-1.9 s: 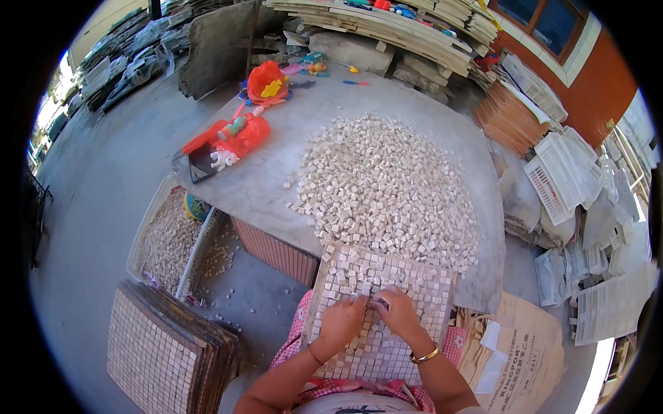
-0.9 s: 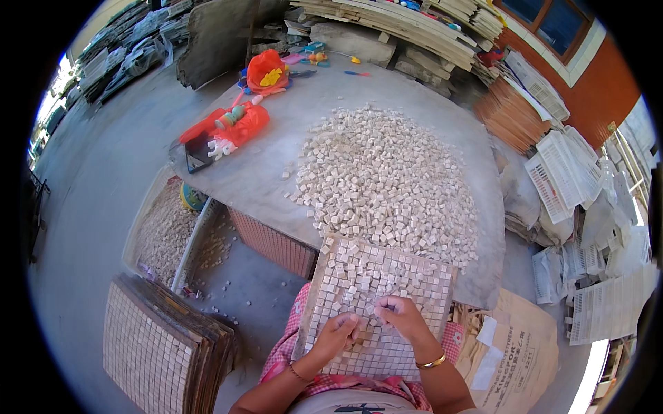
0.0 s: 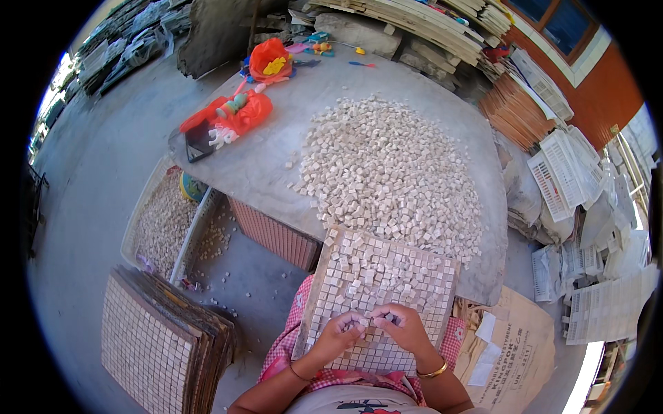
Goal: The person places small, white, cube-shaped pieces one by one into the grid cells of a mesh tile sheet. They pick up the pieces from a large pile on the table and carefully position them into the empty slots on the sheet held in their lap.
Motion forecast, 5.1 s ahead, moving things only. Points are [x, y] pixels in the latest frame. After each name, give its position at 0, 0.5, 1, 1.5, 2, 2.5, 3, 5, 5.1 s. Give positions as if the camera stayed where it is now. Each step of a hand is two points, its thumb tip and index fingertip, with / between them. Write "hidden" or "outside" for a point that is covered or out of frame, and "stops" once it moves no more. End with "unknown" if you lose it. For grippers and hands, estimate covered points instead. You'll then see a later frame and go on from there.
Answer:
handful of small white stone cubes: [350, 326] [349, 331] [342, 333] [340, 336] [338, 336] [332, 336] [303, 330] hidden hidden
small white stone cube: hidden hidden hidden [370, 283] [358, 309] [365, 292] [366, 311] hidden hidden
left hand: [362, 324]/[366, 326] [362, 333]/[366, 328] [344, 316]/[358, 313] [341, 320]/[355, 318] [338, 317]/[351, 314] [332, 321]/[344, 319] [303, 314]/[311, 312] [308, 264]/[300, 262] [316, 267]/[305, 265]
right hand: [376, 323]/[374, 316] [375, 319]/[374, 314] [370, 306]/[372, 300] [371, 292]/[374, 291] [360, 308]/[362, 301] [369, 295]/[366, 288] [366, 316]/[367, 314] [337, 289]/[338, 282] [339, 291]/[340, 283]

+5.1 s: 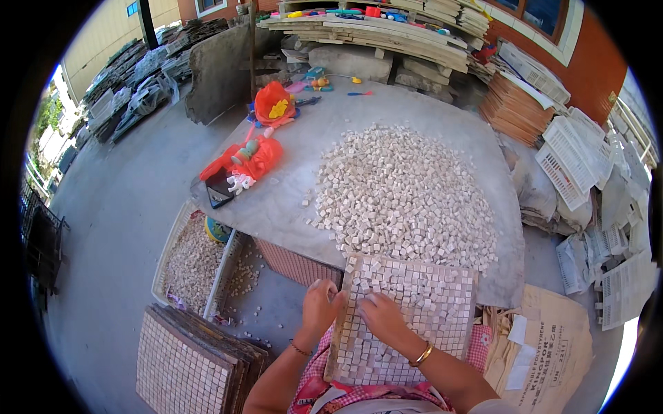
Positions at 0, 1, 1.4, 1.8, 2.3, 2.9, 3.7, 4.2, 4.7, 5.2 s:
handful of small white stone cubes: hidden hidden hidden hidden hidden hidden [370, 329] [351, 342] [331, 342] [332, 343]
left hand: [338, 293]/[329, 292] [343, 292]/[346, 289] [349, 271]/[350, 264] [355, 271]/[352, 266] [344, 272]/[340, 269] [356, 276]/[351, 272] [362, 312]/[380, 315] [346, 329]/[358, 330] [327, 332]/[335, 332] [326, 332]/[335, 332]
right hand: [362, 312]/[363, 305] [367, 272]/[365, 275] [360, 259]/[353, 252] [377, 246]/[368, 251] [362, 267]/[364, 266] [369, 274]/[372, 270] [387, 314]/[377, 308] [399, 319]/[397, 311] [388, 330]/[389, 328] [386, 334]/[389, 329]

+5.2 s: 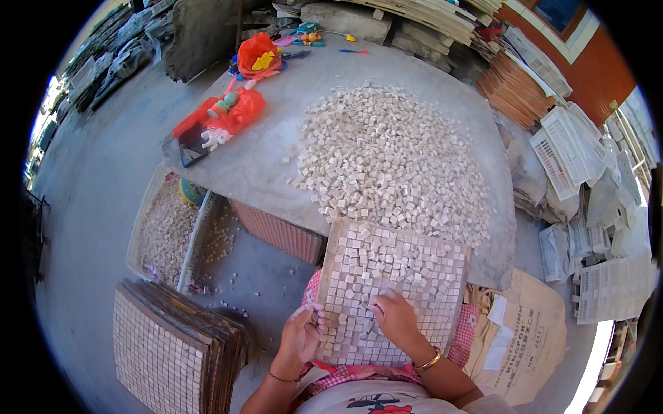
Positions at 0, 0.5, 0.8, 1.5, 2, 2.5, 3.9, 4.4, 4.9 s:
left hand: [308, 306]/[318, 307] [307, 307]/[316, 307] [313, 309]/[320, 309] [346, 274]/[347, 267] [347, 276]/[345, 268] [348, 285]/[350, 277] [358, 304]/[359, 311] [350, 304]/[355, 310] [345, 302]/[351, 310]
right hand: [372, 310]/[375, 305] [375, 307]/[377, 303] [378, 303]/[383, 301] [363, 273]/[367, 267] [380, 272]/[376, 263] [366, 278]/[365, 272] [367, 303]/[364, 299] [366, 272]/[370, 269] [376, 263]/[378, 259]

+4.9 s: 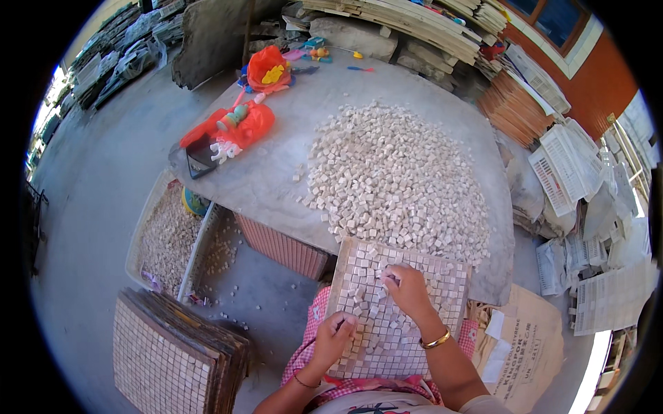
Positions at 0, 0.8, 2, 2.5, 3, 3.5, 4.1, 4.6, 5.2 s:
handful of small white stone cubes: hidden hidden hidden [346, 326] [337, 345] [342, 346] stops
small white stone cube: hidden hidden hidden hidden hidden hidden hidden [367, 270] [357, 249]
left hand: [352, 318]/[357, 326] [350, 318]/[355, 327] [345, 272]/[343, 265] [342, 307]/[354, 313] [341, 325]/[351, 331] [347, 332]/[353, 331] [347, 333]/[353, 332] [348, 329]/[360, 332] [347, 330]/[359, 337]
right hand: [382, 281]/[384, 277] [379, 284]/[385, 277] [364, 274]/[366, 271] [368, 290]/[367, 280] [368, 275]/[372, 267] [380, 249]/[382, 240] [382, 248]/[375, 245] [369, 277]/[368, 270] [359, 255]/[360, 246]

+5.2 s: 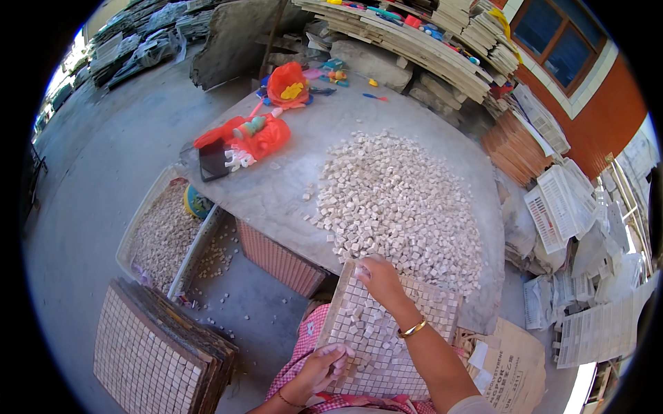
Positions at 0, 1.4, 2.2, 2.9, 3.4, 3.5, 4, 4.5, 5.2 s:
small white stone cube: hidden [364, 309] [370, 275] [369, 277] hidden hidden hidden hidden hidden
right hand: [360, 276]/[362, 268] [367, 312]/[364, 306] [372, 280]/[373, 277] [368, 280]/[372, 278] [383, 275]/[386, 273] [381, 283]/[383, 278] [376, 293]/[377, 286] [365, 315]/[369, 310] [362, 331]/[365, 326]

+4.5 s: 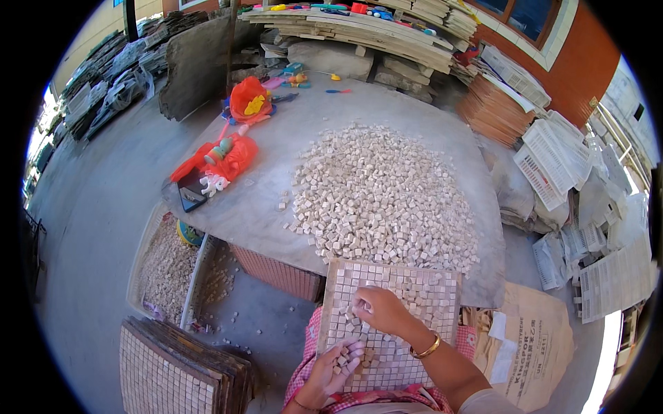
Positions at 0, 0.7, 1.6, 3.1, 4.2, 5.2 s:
left hand: [342, 343]/[355, 342] [343, 343]/[355, 342] [349, 351]/[357, 358] [342, 351]/[349, 358] [337, 352]/[345, 357] [340, 348]/[348, 352]
right hand: [358, 311]/[362, 305] [358, 327]/[362, 322] [363, 294]/[365, 284] [364, 294]/[365, 288] [353, 290]/[351, 286] [356, 305]/[359, 297]

